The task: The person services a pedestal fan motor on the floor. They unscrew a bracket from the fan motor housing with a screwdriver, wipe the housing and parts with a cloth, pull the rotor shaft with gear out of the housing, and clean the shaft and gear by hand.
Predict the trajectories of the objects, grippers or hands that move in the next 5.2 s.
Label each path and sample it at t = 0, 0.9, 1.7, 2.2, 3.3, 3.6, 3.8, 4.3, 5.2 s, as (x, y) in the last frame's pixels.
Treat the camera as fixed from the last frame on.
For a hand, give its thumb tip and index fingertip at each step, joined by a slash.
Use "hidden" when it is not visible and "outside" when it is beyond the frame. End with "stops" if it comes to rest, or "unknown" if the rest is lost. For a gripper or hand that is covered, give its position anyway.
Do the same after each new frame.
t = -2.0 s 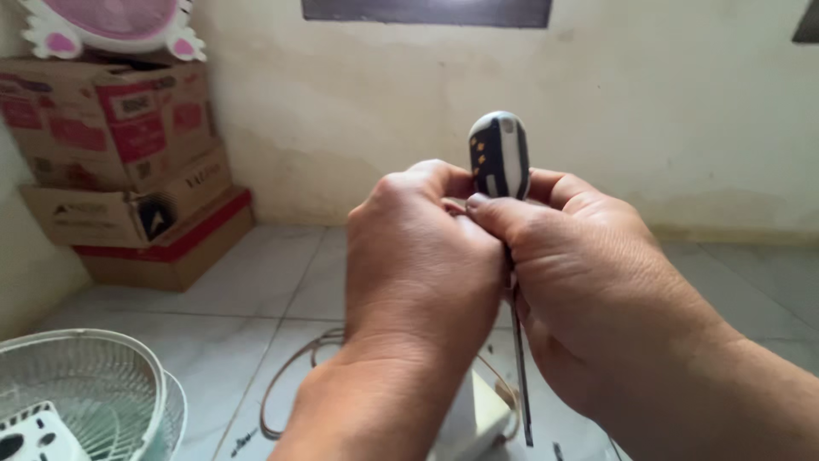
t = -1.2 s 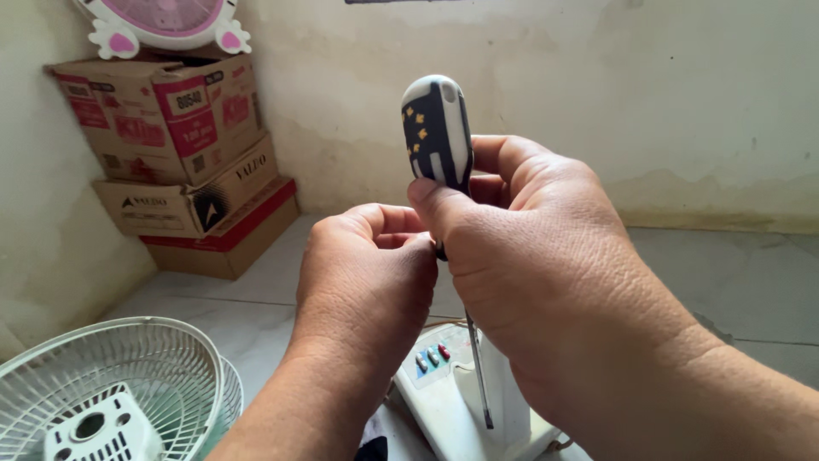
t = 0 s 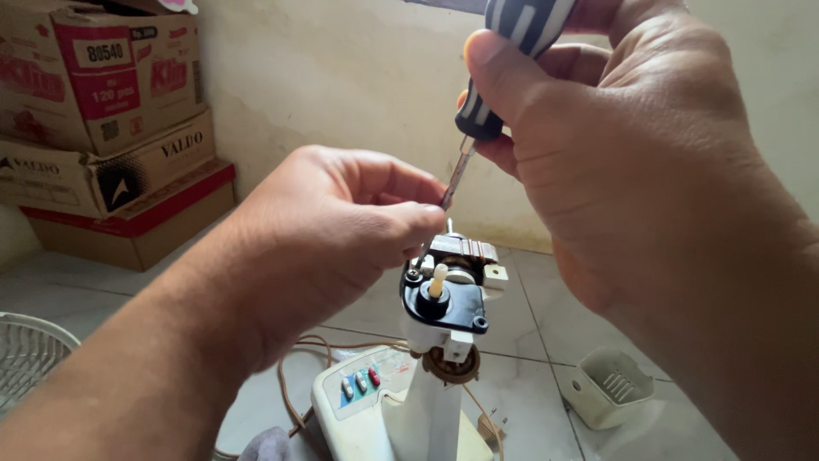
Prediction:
black and white screwdriver: (484, 113) (353, 59) (324, 29) (345, 53) (343, 68) (354, 65) (378, 65) (372, 56) (362, 54)
small metal screw: (413, 274) (330, 284) (321, 248) (343, 222) (346, 231) (354, 234) (349, 229) (342, 223) (341, 223)
left hand: (437, 224)/(440, 215) (359, 204)/(383, 207) (337, 171)/(360, 175) (357, 140)/(378, 153) (369, 156)/(355, 155) (383, 129)/(390, 147) (397, 133)/(391, 152) (403, 135)/(377, 137) (391, 126)/(390, 131)
right hand: (487, 39)/(505, 22) outside outside outside (318, 11)/(350, 4) (346, 30)/outside outside outside outside

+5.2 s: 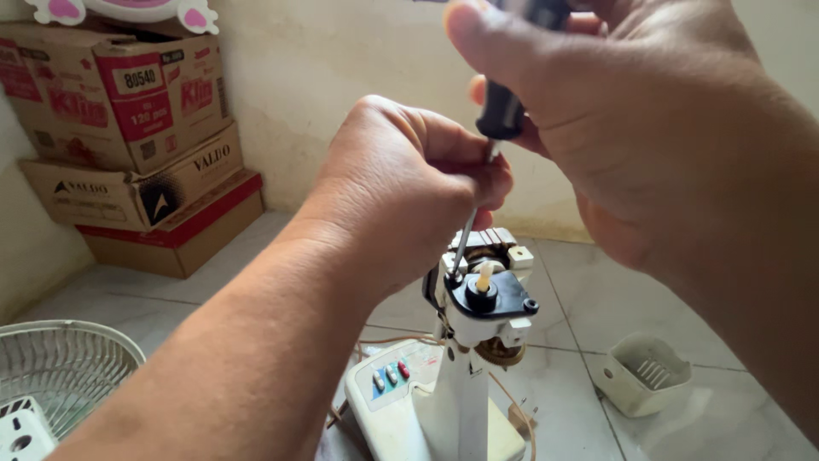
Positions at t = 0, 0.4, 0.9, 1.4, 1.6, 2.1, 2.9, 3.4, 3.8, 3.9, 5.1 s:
black and white screwdriver: (502, 115) (487, 103) (444, 89) (449, 78) (440, 82) (458, 79) (473, 19) outside (761, 274) (765, 293) (624, 353)
black plastic bracket plate: (493, 296) (493, 296) (493, 296) (493, 296) (493, 296) (482, 298) (471, 276) (487, 179) (613, 174) (623, 185) (572, 347)
small metal screw: (454, 277) (438, 277) (428, 284) (429, 286) (431, 290) (434, 287) hidden hidden hidden hidden hidden
left hand: (511, 177)/(508, 181) (508, 178)/(486, 174) (483, 182)/(477, 172) (493, 177)/(454, 179) (491, 173)/(449, 176) (421, 296)/(438, 268) (429, 260)/(428, 256) (437, 166)/(442, 165) (567, 150)/(561, 150) (600, 169)/(587, 175) (545, 336)/(547, 347)
right hand: (477, 15)/(497, 29) (482, 13)/(512, 6) outside outside outside (473, 18)/outside outside outside (690, 136)/(685, 172) (685, 174)/(681, 197) (586, 351)/(596, 351)

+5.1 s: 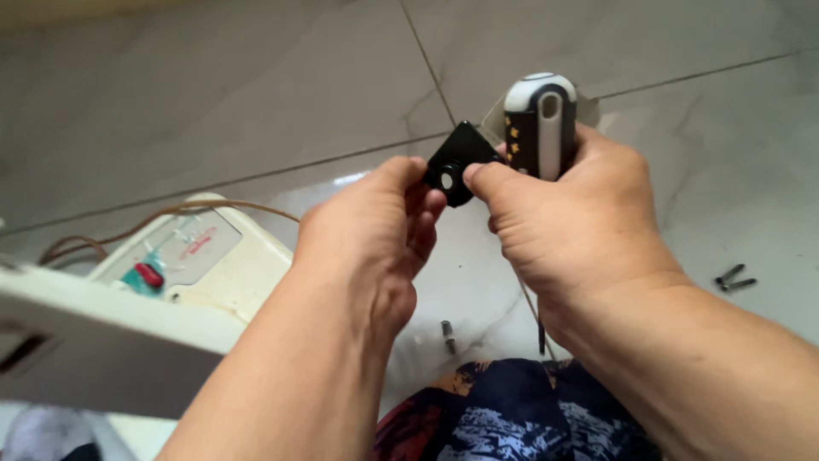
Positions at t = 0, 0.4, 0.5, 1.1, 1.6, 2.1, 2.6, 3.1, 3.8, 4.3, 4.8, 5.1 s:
black and white screwdriver: (541, 160) (482, 146) (480, 146) (485, 123) (488, 174) (496, 177) (535, 195) (533, 247) (527, 256) (527, 256) hidden hidden
black plastic bracket plate: (461, 163) (423, 149) (422, 149) (432, 130) (434, 149) (440, 147) (482, 273) (476, 295) (433, 320) (242, 410) (24, 427) (27, 406)
black and grey sock cloth: (54, 438) (54, 438) (54, 438) (54, 438) (54, 438) (54, 438) (54, 438) (54, 438) (54, 438) (54, 438) (54, 438) (188, 378)
left hand: (412, 161)/(418, 179) (390, 152)/(400, 165) (389, 156)/(400, 168) (370, 149)/(377, 159) (344, 174)/(349, 170) (375, 141)/(361, 138) (482, 247)/(468, 255) (472, 267)/(461, 285) (398, 289)/(405, 308) (191, 368)/(216, 396) outside/(11, 408) (12, 399)/(25, 382)
right hand: (478, 171)/(496, 162) (439, 154)/(459, 149) (438, 154)/(458, 148) (445, 135)/(464, 128) (445, 152)/(454, 155) (452, 153)/(469, 151) (516, 216)/(519, 185) (517, 257)/(501, 215) (445, 256)/(438, 215) (274, 364)/(283, 348) (92, 376)/(71, 357) (164, 362)/(182, 348)

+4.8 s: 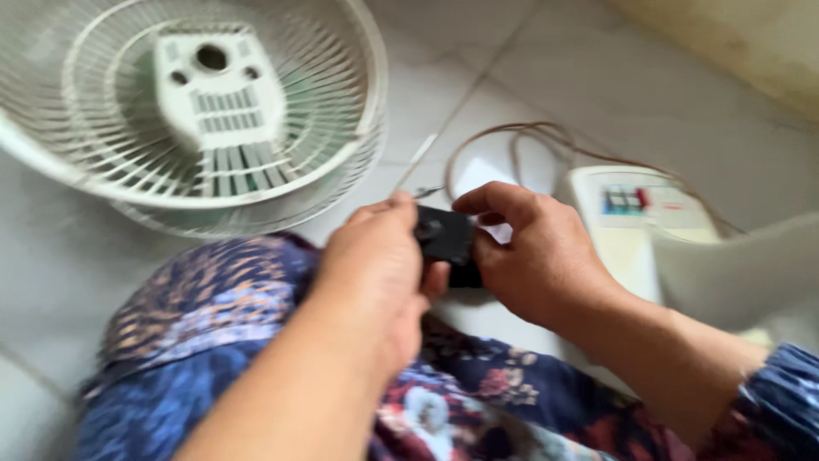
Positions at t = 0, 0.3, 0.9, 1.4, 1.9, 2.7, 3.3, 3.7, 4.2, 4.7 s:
black plastic bracket plate: (440, 236) (464, 227) (598, 243) outside outside outside outside outside outside outside
black and grey sock cloth: (476, 262) (480, 292) (639, 305) outside outside outside outside outside outside outside
left hand: (403, 195)/(416, 207) (441, 207)/(448, 201) (628, 203)/(642, 216) outside outside outside outside outside outside outside
right hand: (475, 237)/(462, 207) (473, 262)/(481, 262) (633, 196)/(595, 196) outside/(773, 281) outside outside outside outside outside outside

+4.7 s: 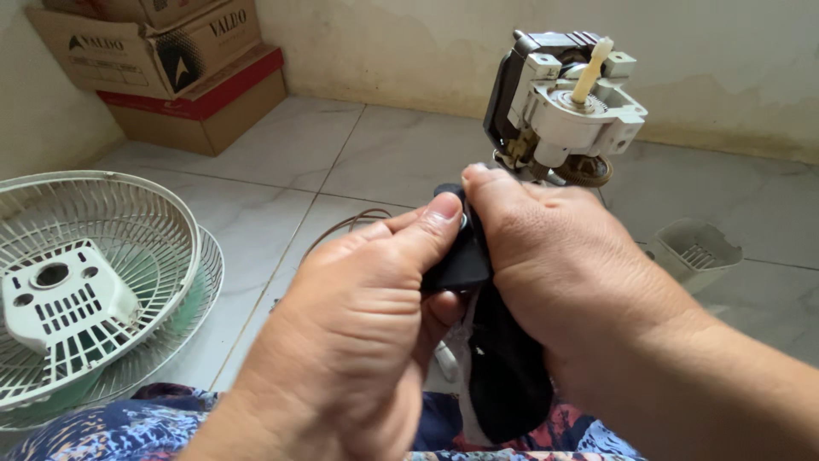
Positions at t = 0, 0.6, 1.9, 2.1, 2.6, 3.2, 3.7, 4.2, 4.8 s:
black plastic bracket plate: (457, 250) (398, 227) (397, 237) (403, 240) (409, 244) (401, 244) (403, 230) (415, 215) (429, 240)
black and grey sock cloth: (505, 346) (484, 263) (481, 308) (484, 295) (486, 312) (489, 282) (477, 300) (500, 286) (488, 313)
left hand: (450, 200)/(481, 209) (368, 170)/(386, 195) (374, 191)/(385, 197) (381, 185)/(387, 196) (395, 195)/(396, 208) (394, 185)/(403, 200) (415, 155)/(428, 180) (395, 167)/(419, 189) (385, 204)/(397, 213)
right hand: (475, 172)/(436, 232) (502, 149)/(445, 184) (417, 205)/(415, 205) (424, 211)/(429, 216) (432, 227)/(432, 228) (424, 235)/(423, 227) (431, 211)/(431, 204) (440, 169)/(432, 171) (471, 190)/(462, 191)

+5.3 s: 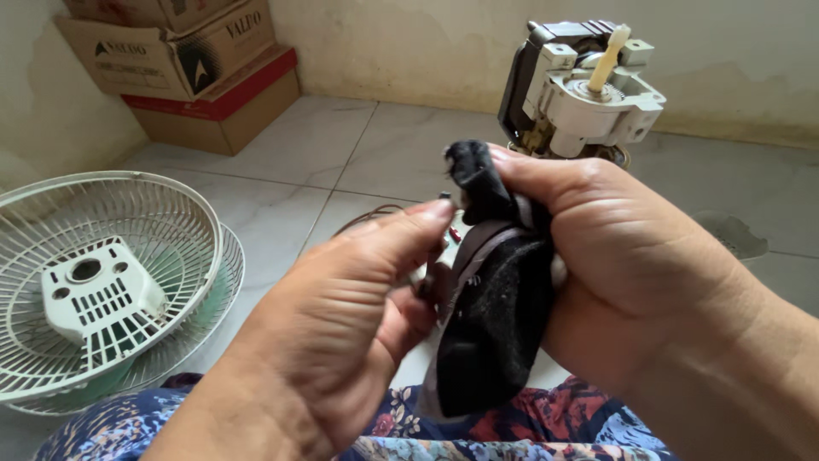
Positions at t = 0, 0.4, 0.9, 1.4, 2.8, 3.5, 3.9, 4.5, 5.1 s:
black plastic bracket plate: (433, 243) (389, 244) (425, 269) (426, 252) (461, 306) (533, 137) hidden hidden hidden
black and grey sock cloth: (493, 288) (485, 288) (472, 251) (486, 300) (506, 281) (701, 153) (679, 170) (669, 175) (679, 170)
fan motor head on white stand: (581, 90) (581, 90) (581, 90) (581, 90) (581, 90) (582, 75) (581, 80) (602, 74) (608, 66)
left hand: (426, 206)/(442, 217) (354, 215)/(400, 218) (409, 231)/(454, 234) (381, 213)/(427, 213) (456, 232)/(484, 236) (659, 164)/(529, 33) (619, 172)/(513, 54) (651, 159)/(515, 56) (644, 149)/(521, 60)
right hand: (500, 162)/(474, 195) (480, 187)/(466, 186) (437, 234)/(439, 225) (479, 221)/(458, 224) (467, 258)/(458, 251) (671, 46)/(655, 43) (618, 76)/(617, 69) (626, 51)/(640, 54) (634, 46)/(612, 80)

